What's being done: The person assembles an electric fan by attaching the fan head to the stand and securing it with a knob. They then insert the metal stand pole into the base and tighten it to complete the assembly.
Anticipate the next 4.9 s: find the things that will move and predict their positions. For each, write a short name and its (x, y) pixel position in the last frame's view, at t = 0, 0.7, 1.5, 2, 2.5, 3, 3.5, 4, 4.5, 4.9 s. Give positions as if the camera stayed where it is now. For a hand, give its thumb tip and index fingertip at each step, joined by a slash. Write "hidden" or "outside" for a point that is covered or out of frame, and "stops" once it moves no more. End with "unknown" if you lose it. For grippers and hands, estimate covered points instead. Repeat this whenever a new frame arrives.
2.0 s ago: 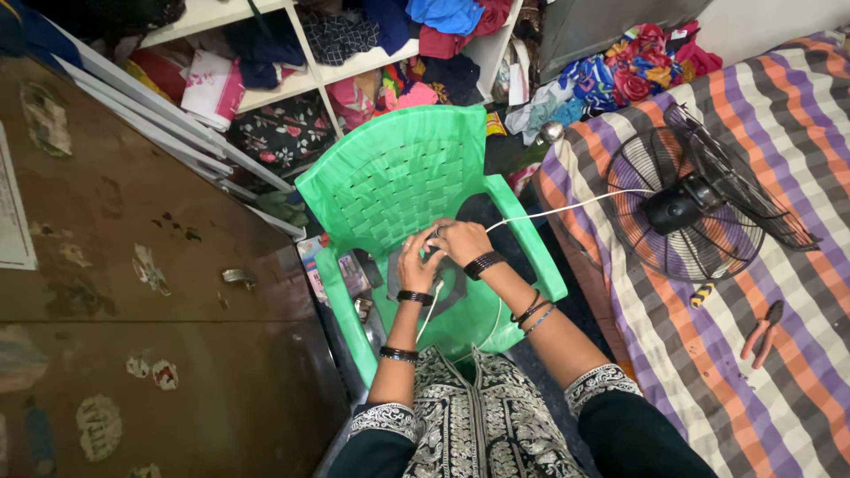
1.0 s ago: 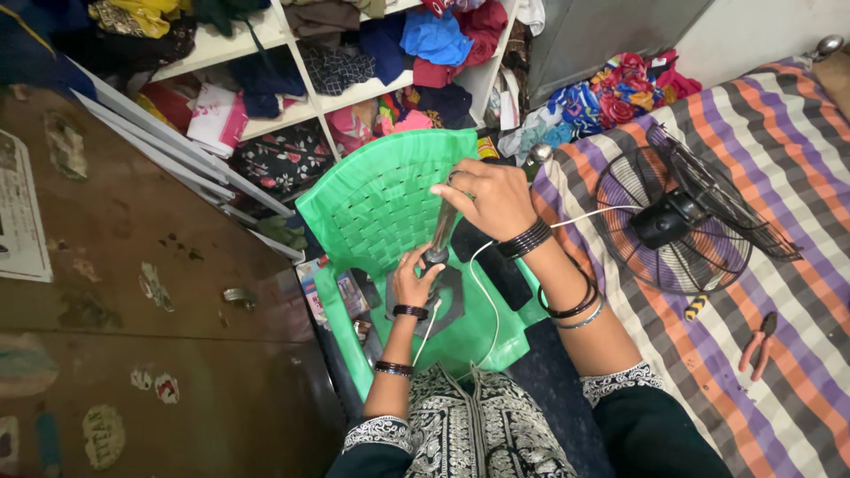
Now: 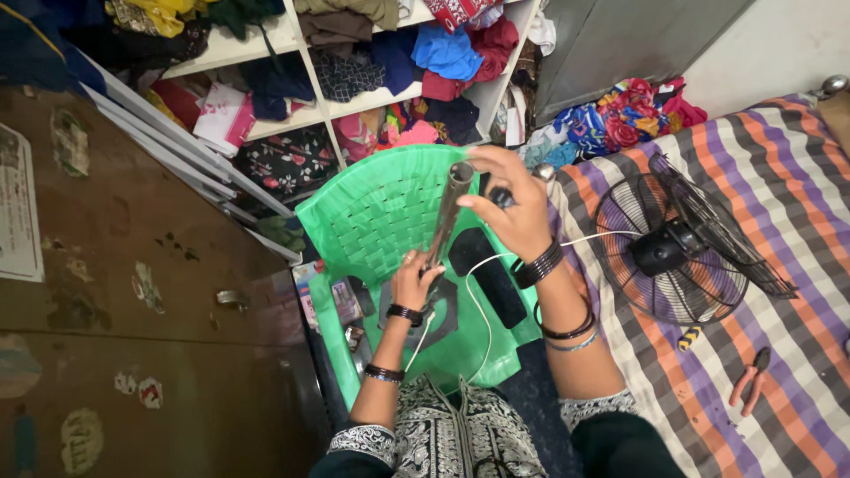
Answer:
black locking knob: (501, 198) (446, 272) (444, 271) (447, 270) (458, 267) (454, 289) (455, 288) (458, 298) (461, 294) (463, 293)
left hand: (442, 269)/(431, 253) (439, 270)/(430, 256) (436, 273)/(425, 254) (427, 278)/(427, 253) (439, 273)/(431, 253) stops
right hand: (466, 197)/(481, 165) (431, 275)/(440, 258) (434, 272)/(438, 260) (432, 274)/(435, 261) (440, 270)/(444, 249) (461, 287)/(460, 281) (449, 298)/(456, 280) (448, 300)/(458, 284) (468, 300)/(464, 285) (470, 300)/(467, 283)

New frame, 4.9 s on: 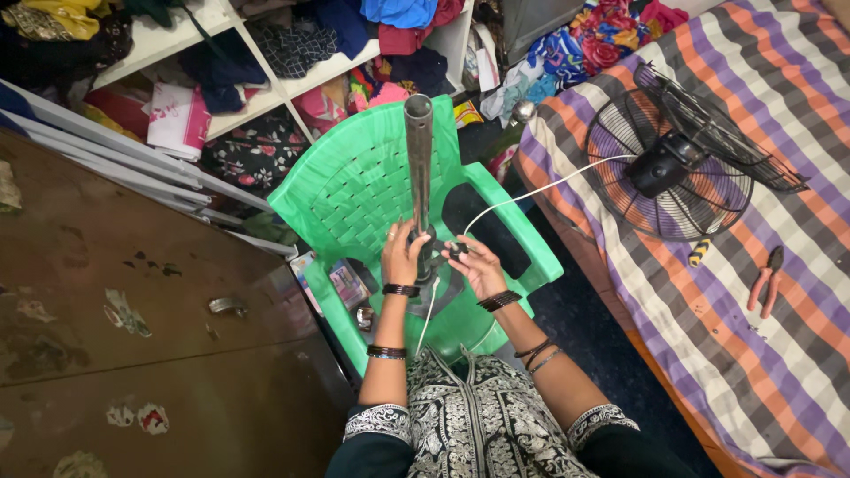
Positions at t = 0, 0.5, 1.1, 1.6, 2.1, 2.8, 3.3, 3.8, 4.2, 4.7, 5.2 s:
black locking knob: (456, 250) (450, 249) (442, 253) (443, 249) (443, 248) (442, 250) (443, 249) (439, 250) (441, 248) (445, 247) (436, 252)
right hand: (464, 256)/(458, 239) (445, 261)/(451, 242) (441, 259)/(440, 245) (442, 258)/(440, 247) (437, 258)/(448, 238) (437, 259)/(446, 238) (440, 256)/(448, 242) (437, 260)/(444, 244) (435, 255)/(445, 242) (439, 253)/(446, 240) (404, 205)/(411, 183)

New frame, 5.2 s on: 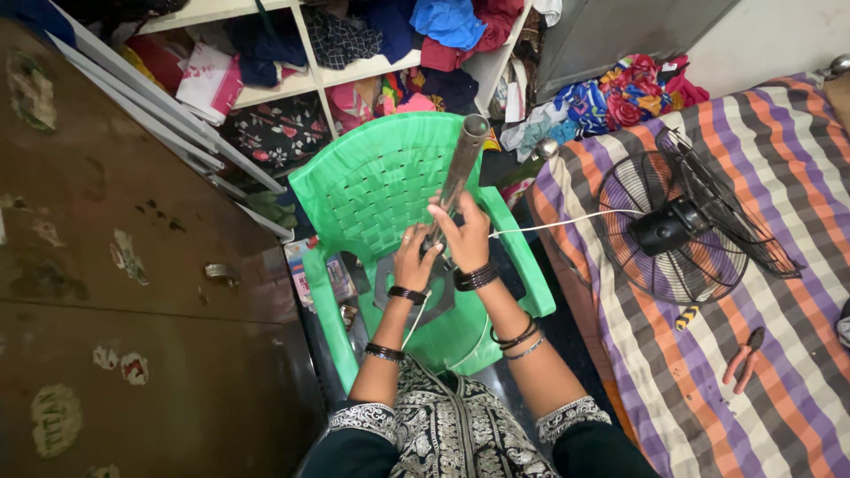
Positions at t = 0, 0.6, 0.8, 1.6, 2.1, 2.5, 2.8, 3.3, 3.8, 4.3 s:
metal fan stand pole: (457, 175) (446, 206) (445, 209) (442, 222) (439, 226) stops
right hand: (432, 210)/(443, 191) (427, 235)/(431, 220) (432, 224)/(435, 204) (439, 242)/(449, 209) (444, 273)/(453, 262) (451, 260)/(456, 255) (443, 271)/(458, 254) (449, 259)/(456, 248) (450, 263)/(457, 252) (453, 258)/(454, 255)

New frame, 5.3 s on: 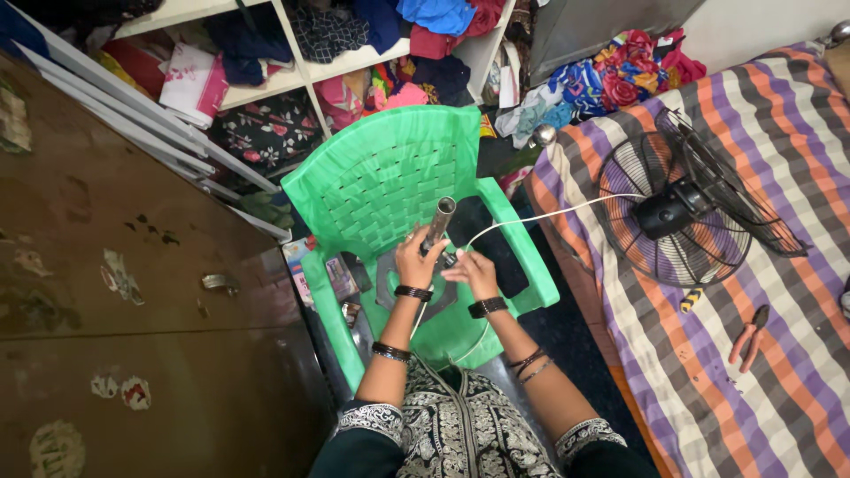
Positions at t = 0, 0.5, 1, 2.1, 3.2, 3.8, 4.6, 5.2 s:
right hand: (457, 251)/(454, 253) (456, 248)/(452, 260) (440, 258)/(446, 245) (438, 270)/(454, 256) (437, 270)/(447, 271) (444, 262)/(452, 258) (437, 268)/(448, 270) (439, 266)/(450, 260)

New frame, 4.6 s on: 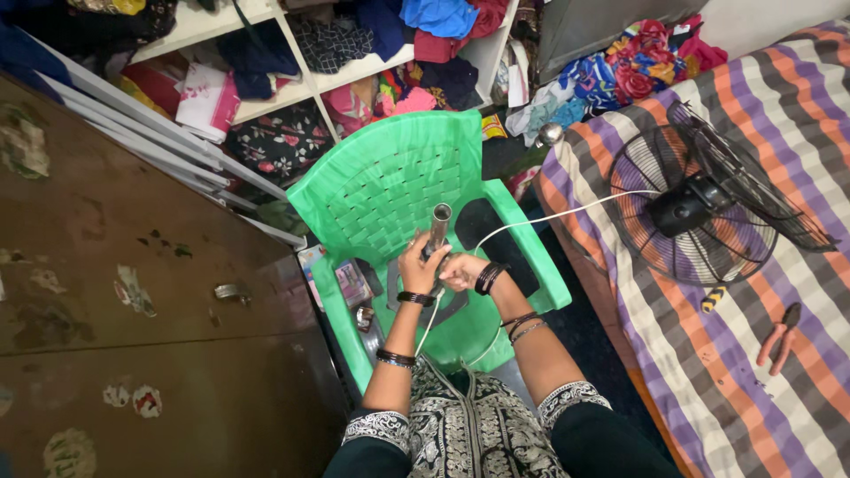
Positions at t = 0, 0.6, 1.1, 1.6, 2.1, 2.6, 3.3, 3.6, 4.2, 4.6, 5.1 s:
right hand: (444, 273)/(455, 275) (445, 271)/(456, 265) (442, 277)/(447, 281) (446, 267)/(456, 262) (442, 268)/(447, 271) (441, 269)/(447, 273) (441, 268)/(447, 268) (454, 262)/(455, 244) (437, 244)/(437, 239) (442, 219)/(444, 205) (446, 269)/(459, 246)

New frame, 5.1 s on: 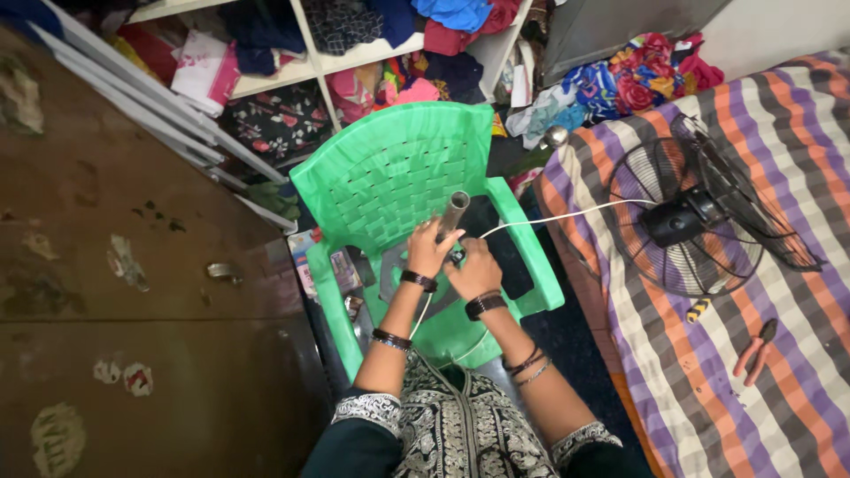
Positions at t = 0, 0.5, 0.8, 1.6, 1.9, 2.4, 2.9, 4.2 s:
left hand: (461, 231)/(444, 220) (460, 232)/(445, 219) (460, 231)/(442, 220) (459, 231)/(443, 224) (458, 229)/(442, 222) (455, 230)/(445, 227) (455, 230)/(444, 227) (472, 201)/(456, 207)
right hand: (450, 261)/(465, 239) (444, 262)/(451, 265) (442, 264)/(449, 269) (446, 269)/(449, 264) (447, 255)/(460, 251) (446, 258)/(457, 256) (446, 259)/(457, 257) (444, 262)/(447, 266)

